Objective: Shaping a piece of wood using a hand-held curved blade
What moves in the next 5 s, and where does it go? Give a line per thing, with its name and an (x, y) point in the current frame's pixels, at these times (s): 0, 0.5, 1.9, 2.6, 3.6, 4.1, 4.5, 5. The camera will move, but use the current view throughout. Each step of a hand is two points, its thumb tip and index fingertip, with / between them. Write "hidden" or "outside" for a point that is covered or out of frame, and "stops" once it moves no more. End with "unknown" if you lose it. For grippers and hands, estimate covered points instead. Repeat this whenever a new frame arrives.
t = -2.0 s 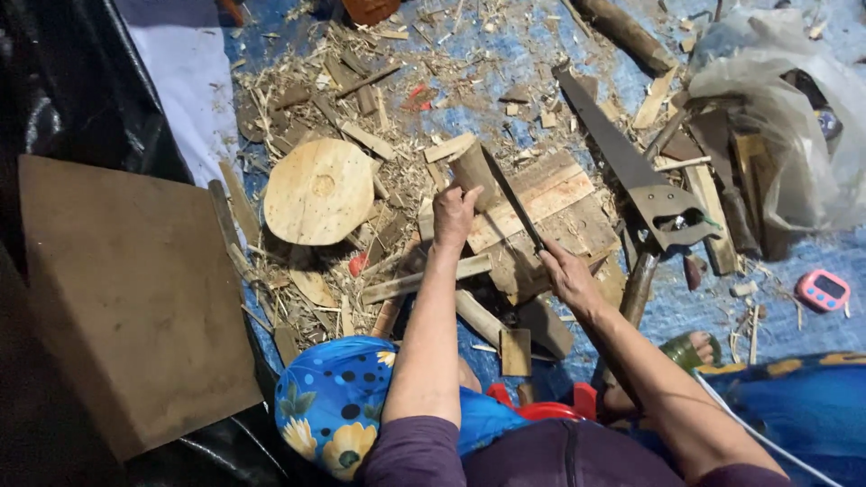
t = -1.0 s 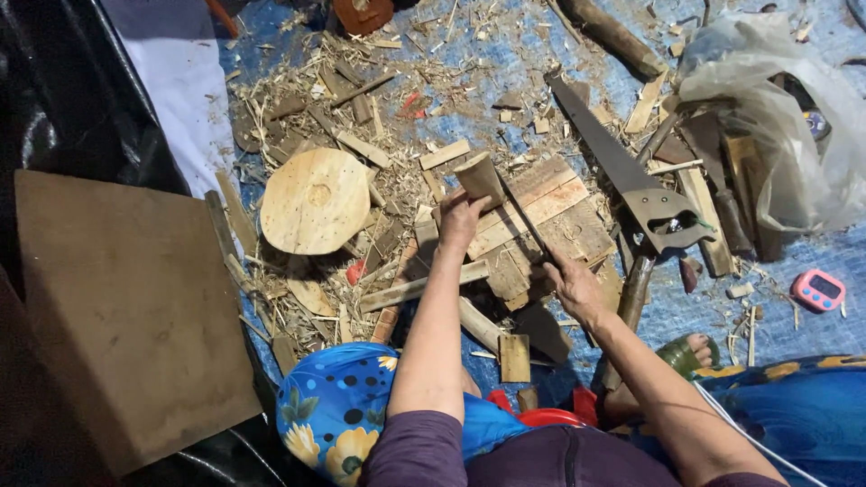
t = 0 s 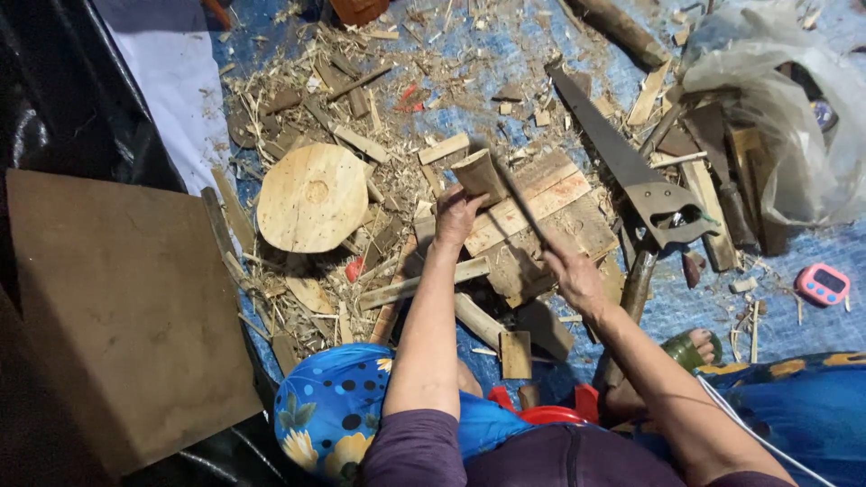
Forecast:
flat pale wooden slat: (479, 179) (476, 177) (475, 179) (472, 172) (473, 170) (477, 175) (451, 174) (464, 185)
long-handled curved blade: (533, 226) (535, 235) (535, 233) (533, 229) (536, 237) (542, 226) (540, 223) (516, 220)
left hand: (492, 201)/(483, 189) (492, 199)/(481, 197) (487, 199)/(476, 210) (486, 195)/(476, 207) (486, 198)/(472, 209) (489, 197)/(477, 208) (481, 193)/(470, 205) (470, 156)/(456, 163)
right hand: (547, 257)/(543, 232) (544, 262)/(541, 241) (544, 258)/(540, 234) (542, 255)/(538, 233) (545, 261)/(536, 247) (545, 250)/(542, 231) (548, 249)/(543, 229) (529, 247)/(524, 223)

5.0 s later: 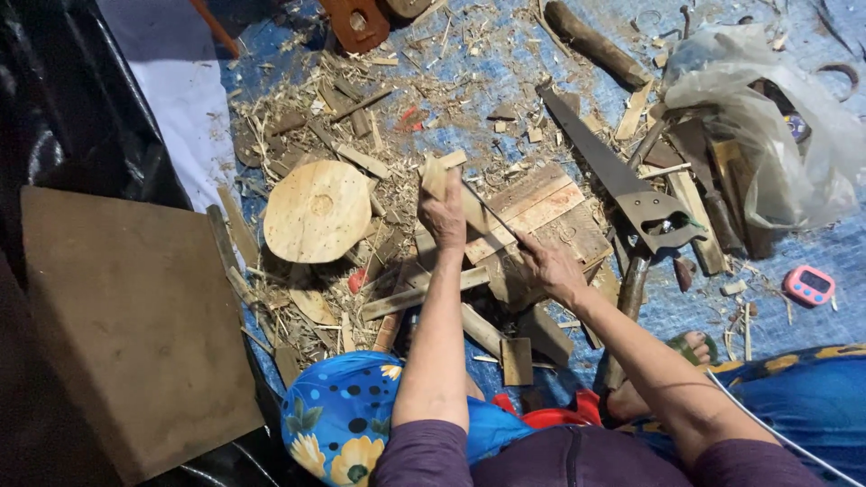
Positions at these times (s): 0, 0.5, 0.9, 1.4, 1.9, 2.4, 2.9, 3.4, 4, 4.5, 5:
flat pale wooden slat: (457, 198) (447, 179) (452, 177) (460, 185) (454, 184) (439, 191) (445, 212) (455, 236) (434, 249) (422, 247) (430, 252)
long-handled curved blade: (509, 230) (509, 221) (514, 227) (523, 245) (525, 237) (551, 218) (553, 232) (538, 296) stops
left hand: (462, 170)/(449, 177) (461, 165)/(465, 166) (470, 170)/(467, 168) (470, 175)/(474, 171) (465, 178)/(466, 179) (370, 168)/(383, 162) (328, 195)/(352, 176) (353, 226)/(383, 203) (346, 226)/(362, 200) (332, 251)/(368, 203) (335, 233)/(349, 211)
right hand: (523, 255)/(517, 233) (520, 246)/(513, 224) (527, 248)/(521, 228) (536, 267)/(533, 254) (539, 265)/(533, 246) (566, 263)/(560, 228) (556, 240)/(560, 221) (554, 222)/(556, 210) (514, 284)/(522, 266) (500, 286)/(514, 227) (521, 271)/(525, 243)

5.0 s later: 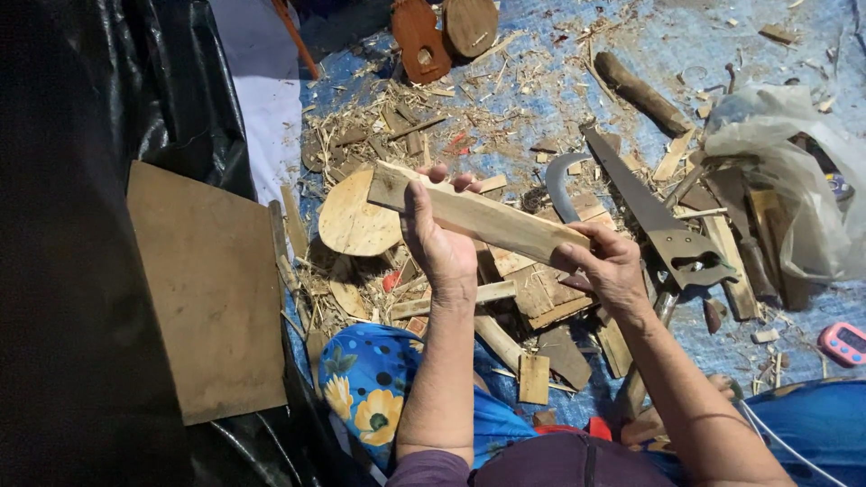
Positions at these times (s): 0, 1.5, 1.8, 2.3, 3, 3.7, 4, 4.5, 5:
flat pale wooden slat: (480, 218) (508, 195) (507, 191) (519, 174) (509, 175) (498, 179) (492, 190) (508, 187) (535, 216)
long-handled curved blade: (571, 221) (572, 230) (547, 242) (553, 237) (549, 243) (550, 244) (559, 243) (580, 224) (586, 223)
left hand: (406, 183)/(419, 169) (511, 192)/(503, 200) (513, 183)/(506, 204) (525, 183)/(518, 198) (515, 177)/(511, 196) (508, 177)/(499, 194) (493, 179)/(488, 197) (488, 172)/(482, 179) (513, 183)/(506, 175)
right hand: (559, 249)/(565, 226) (571, 263)/(580, 242) (548, 266)/(553, 248) (554, 264)/(556, 251) (549, 270)/(550, 259) (549, 269)/(551, 259) (564, 267)/(567, 255) (587, 267)/(592, 241) (590, 235)/(572, 234)

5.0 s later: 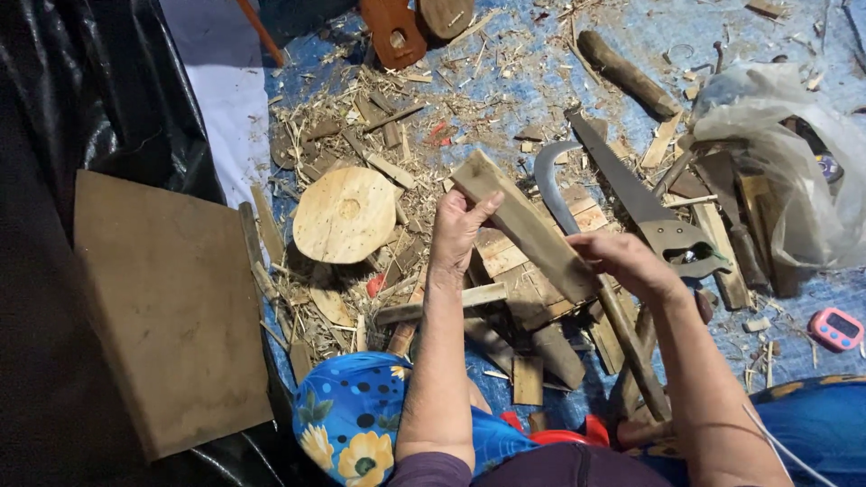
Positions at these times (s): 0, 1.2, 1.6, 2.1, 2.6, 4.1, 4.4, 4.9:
flat pale wooden slat: (525, 226) (515, 238) (598, 194) (589, 197) (521, 209) (508, 207) (509, 202) (512, 198)
long-handled curved blade: (572, 233) (572, 233) (572, 233) (572, 233) (582, 232) (556, 236) (553, 226) (562, 231)
left hand: (499, 194)/(491, 184) (493, 185)/(498, 178) (542, 204)/(543, 207) (535, 207)/(524, 198) (502, 202)/(491, 194) (495, 197)/(489, 186) stops
right hand: (584, 243)/(564, 240) (522, 276)/(518, 266) (577, 223)/(578, 217) (583, 226)/(585, 225) (580, 268)/(592, 242) (556, 261)/(564, 259) (554, 259)/(565, 257) (562, 258)/(570, 261)

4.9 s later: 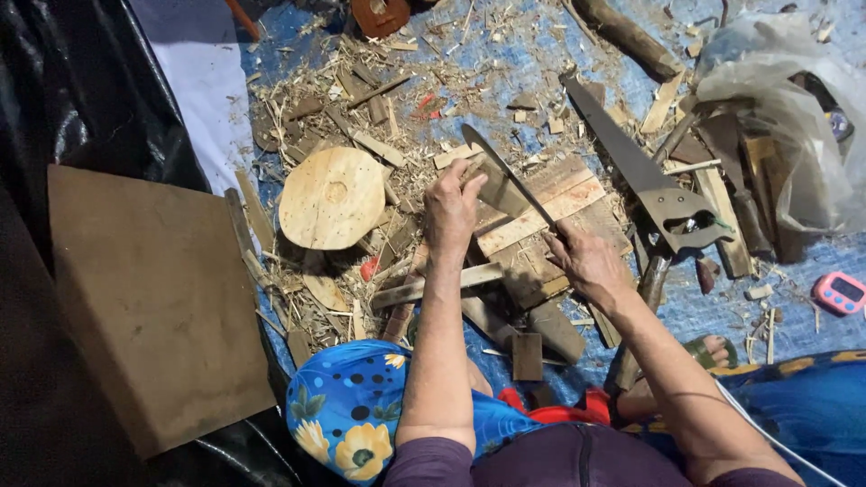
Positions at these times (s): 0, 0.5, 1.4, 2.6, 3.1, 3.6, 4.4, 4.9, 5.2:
flat pale wooden slat: (497, 185) (493, 188) (490, 187) (492, 191) (497, 190) (494, 189) (484, 181) (491, 169) (492, 165)
long-handled curved blade: (547, 219) (543, 216) (544, 218) (549, 223) (541, 216) (543, 229) (532, 233) (524, 230) (531, 227)
left hand: (481, 186)/(475, 175) (482, 184)/(474, 173) (481, 180)/(471, 172) (479, 186)/(473, 178) (490, 184)/(484, 176) (486, 180)/(484, 175) (484, 169)/(481, 164) (496, 171)/(492, 167) (496, 170)/(490, 168)
right hand: (550, 245)/(560, 247) (551, 247)/(561, 248) (545, 244)/(556, 246) (552, 244)/(560, 246) (540, 243)/(551, 240) (542, 248)/(553, 250) (539, 253)/(534, 229) (537, 256)/(534, 239) (539, 255)/(537, 241)

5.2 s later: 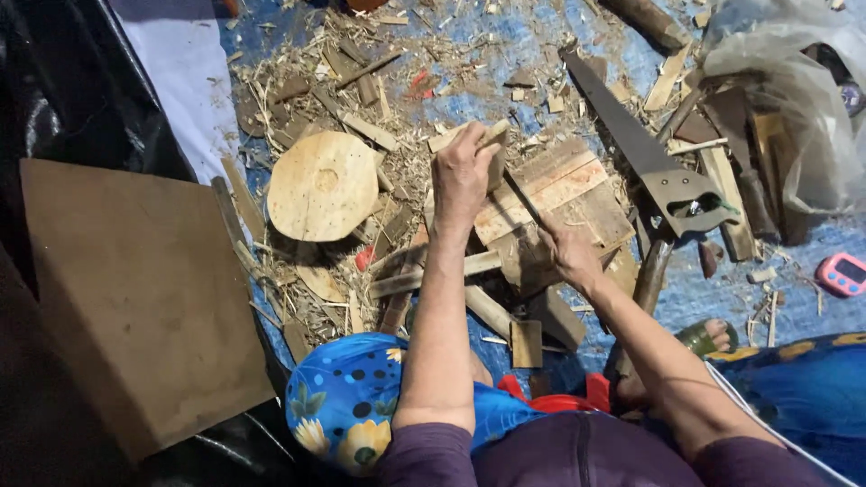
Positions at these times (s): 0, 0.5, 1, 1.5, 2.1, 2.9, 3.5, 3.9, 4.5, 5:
flat pale wooden slat: (494, 149) (492, 160) (564, 185) (571, 259) (510, 208) (480, 176) stops
long-handled curved blade: (533, 214) (580, 185) (714, 170) (691, 187) (613, 181) (528, 216) (530, 216) (529, 206) (533, 216) (534, 217)
left hand: (498, 154)/(491, 151) (427, 170)/(415, 164) (461, 221)/(442, 202) (560, 242)/(569, 221) (514, 184)/(501, 181) (481, 176)/(472, 169) (488, 180)/(478, 182) stops
right hand: (540, 242)/(538, 227) (580, 211)/(574, 204) (687, 174)/(703, 163) (660, 199)/(677, 180) (599, 200)/(596, 191) (534, 236)/(528, 204) (539, 239)/(533, 214) (539, 239)/(533, 215) (544, 243)/(537, 220) (545, 245)/(540, 222)

